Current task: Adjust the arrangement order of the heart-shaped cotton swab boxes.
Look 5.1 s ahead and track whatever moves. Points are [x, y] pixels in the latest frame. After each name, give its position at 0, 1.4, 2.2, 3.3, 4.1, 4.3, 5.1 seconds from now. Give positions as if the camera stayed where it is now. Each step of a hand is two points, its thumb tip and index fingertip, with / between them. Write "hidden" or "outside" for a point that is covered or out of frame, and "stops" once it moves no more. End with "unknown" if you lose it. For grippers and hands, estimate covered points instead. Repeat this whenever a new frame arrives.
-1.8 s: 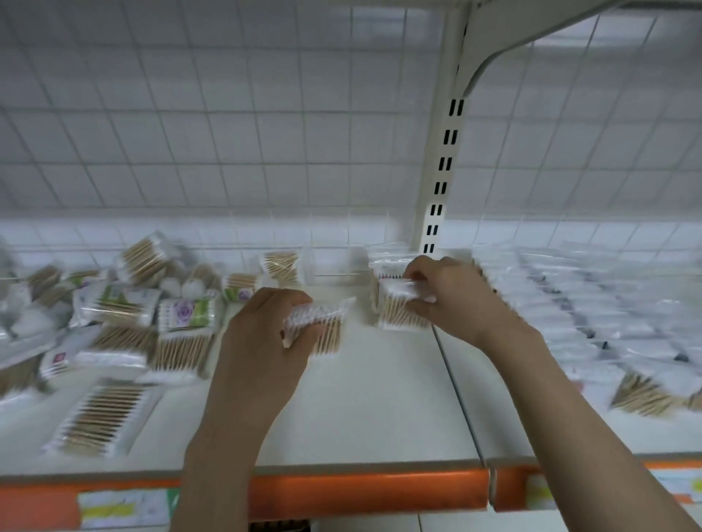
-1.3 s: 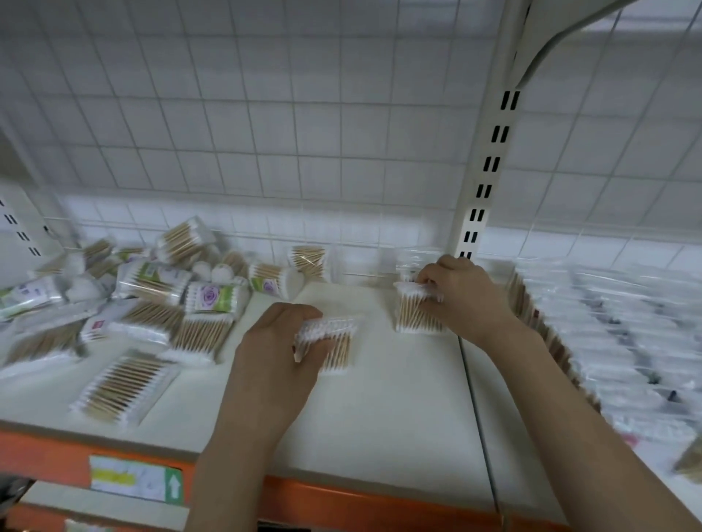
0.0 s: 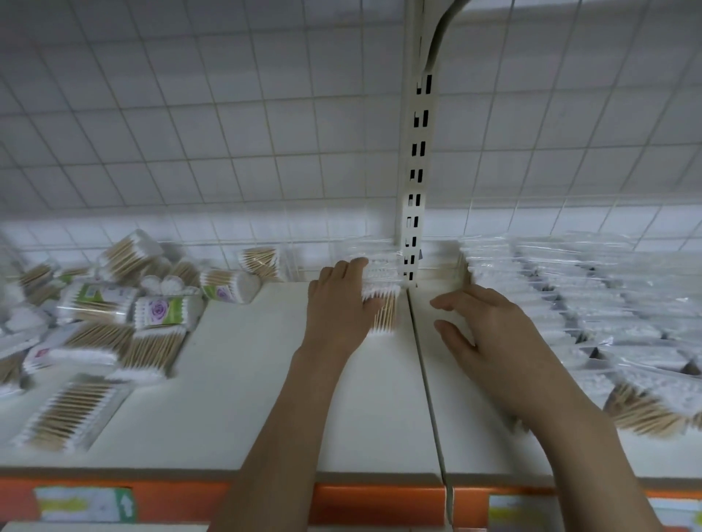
clear bag of wooden cotton swabs: [380, 308] [355, 307] [355, 307] hidden hidden hidden hidden
heart-shaped swab box with green and purple label: [228, 285] [228, 285] [205, 253] [284, 334] [300, 367] [355, 379] outside
clear bag of wooden cotton swabs: [264, 263] [263, 265] [253, 207] [367, 328] [383, 326] stops
left hand: [380, 292]/[366, 257] [225, 290]/[230, 261] [218, 265]/[201, 225] [301, 342]/[285, 301] [316, 392]/[298, 333] [368, 409]/[347, 343] outside
right hand: [439, 325]/[428, 303] [285, 268]/[287, 250] [269, 212]/[275, 181] [378, 315]/[366, 302] [402, 360]/[395, 323] [456, 394]/[446, 351] outside

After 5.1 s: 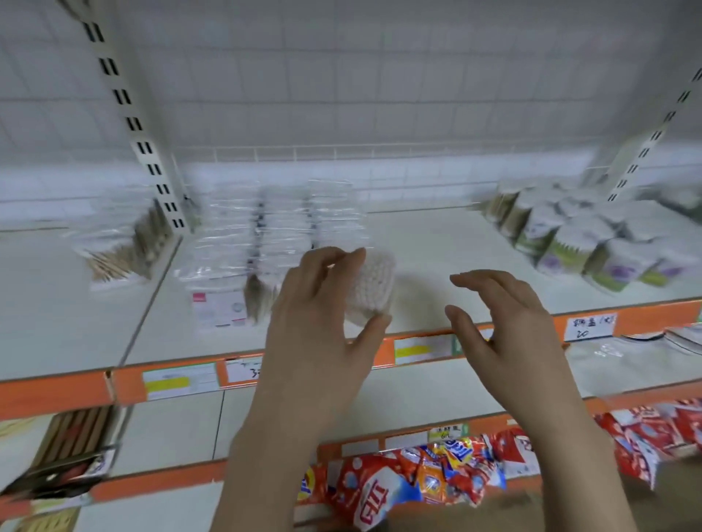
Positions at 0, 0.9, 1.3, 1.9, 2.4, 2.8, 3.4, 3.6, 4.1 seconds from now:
heart-shaped swab box with green and purple label: [371, 287] [567, 265] [641, 263] [639, 256] [632, 255] hidden hidden hidden hidden
left hand: [384, 316]/[361, 258] [556, 292]/[546, 247] [621, 288]/[611, 246] [616, 282]/[604, 242] [510, 279]/[489, 248] [252, 350]/[235, 324] [30, 383]/[15, 360] outside outside
right hand: [453, 310]/[449, 280] [616, 287]/[612, 266] [673, 275]/[670, 255] [662, 263]/[645, 249] [543, 264]/[535, 245] [325, 320]/[313, 297] [104, 328]/[94, 307] [35, 320]/[25, 300] outside

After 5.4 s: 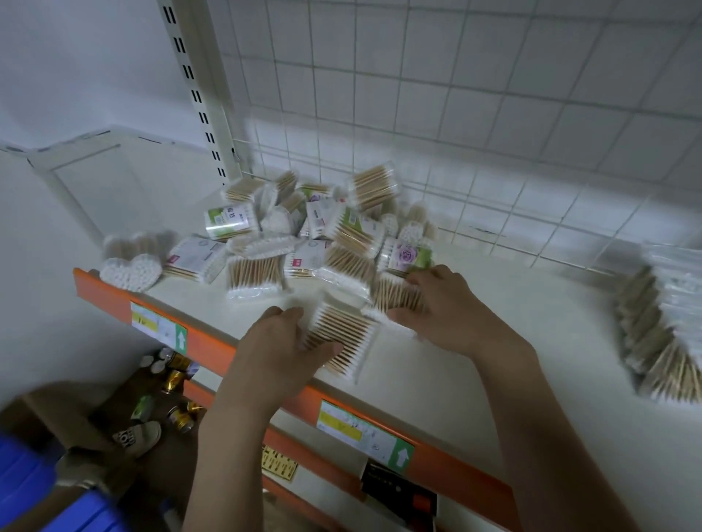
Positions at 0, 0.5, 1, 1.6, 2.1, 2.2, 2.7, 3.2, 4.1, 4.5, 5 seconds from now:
clear bag of wooden cotton swabs: [340, 339] [346, 336] [449, 333] [590, 377] [562, 383] [561, 385] [595, 413] outside outside stops
clear bag of wooden cotton swabs: [395, 298] [415, 312] [603, 365] outside outside outside outside outside outside hidden hidden
left hand: [341, 336]/[303, 309] [350, 337]/[346, 290] [452, 347]/[446, 288] [591, 390]/[596, 339] [560, 393]/[578, 355] [558, 398]/[575, 357] [585, 423]/[611, 388] outside outside [567, 354]/[561, 307] [363, 260]/[362, 243]
right hand: [385, 308]/[403, 275] [402, 326]/[444, 300] [591, 389]/[638, 372] outside outside outside outside outside outside [681, 369]/[671, 327] [447, 282]/[447, 248]

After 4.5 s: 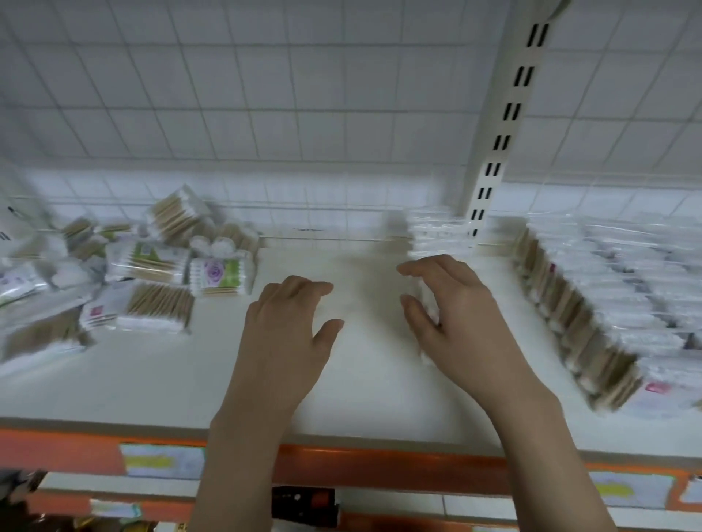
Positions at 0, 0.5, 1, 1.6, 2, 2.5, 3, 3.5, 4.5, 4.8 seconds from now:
heart-shaped swab box with green label: [148, 262] [148, 262] [169, 263] [163, 259] [223, 257] [543, 350] outside outside outside outside
heart-shaped swab box with purple rose label: [222, 274] [222, 274] [226, 275] [236, 278] [279, 281] outside outside outside outside outside
left hand: [340, 316]/[331, 279] [156, 288]/[156, 271] [168, 279]/[150, 232] [169, 271]/[151, 206] [230, 279]/[210, 199] [573, 395]/[572, 267] outside outside outside outside
right hand: [408, 300]/[396, 271] [245, 285]/[241, 255] [228, 296]/[237, 245] [234, 295]/[250, 252] [275, 304]/[299, 242] [701, 453]/outside outside outside outside outside

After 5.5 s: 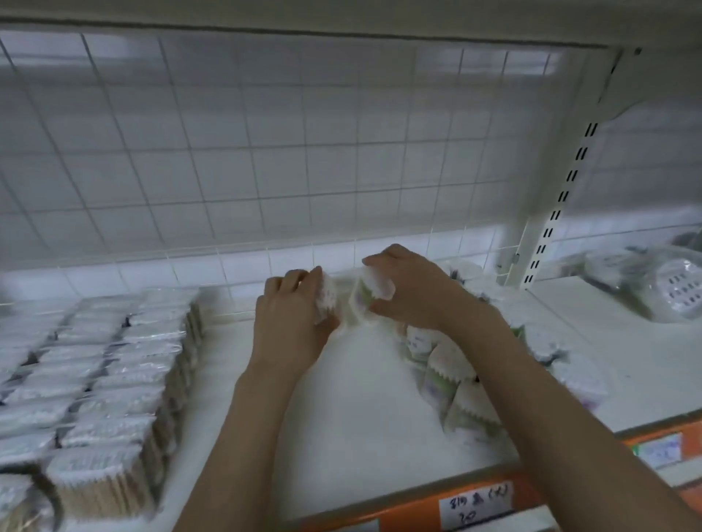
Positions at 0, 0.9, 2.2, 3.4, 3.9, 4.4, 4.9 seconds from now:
heart-shaped swab box with green label: [329, 299] [348, 296] hidden hidden hidden hidden hidden
left hand: [338, 315]/[317, 262] [348, 303]/[340, 283] outside unknown
right hand: [366, 300]/[359, 253] [374, 287]/[366, 272] outside outside outside outside outside

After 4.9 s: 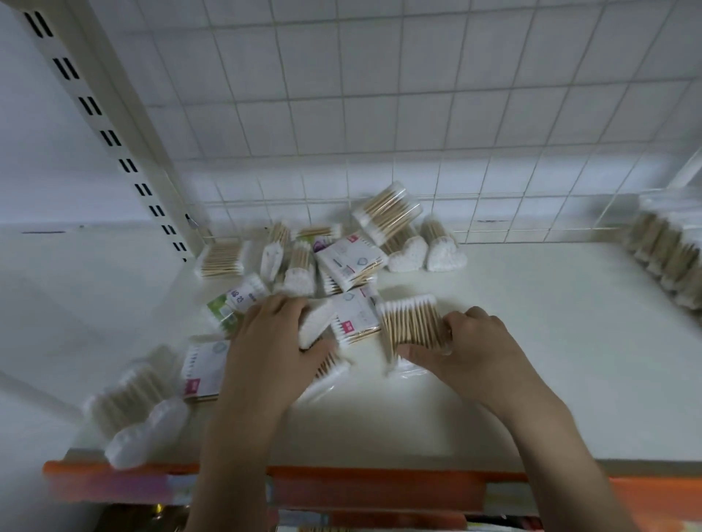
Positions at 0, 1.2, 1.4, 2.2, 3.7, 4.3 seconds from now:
clear bag of wooden cotton swabs: [414, 332] outside outside outside outside hidden
cotton swab bag with white label: [315, 322] [692, 340] outside outside outside hidden
left hand: [333, 331]/[312, 292] outside/[682, 316] outside outside/[697, 322] outside [668, 362]/[655, 328]
right hand: [395, 343]/[438, 341] outside outside outside outside outside

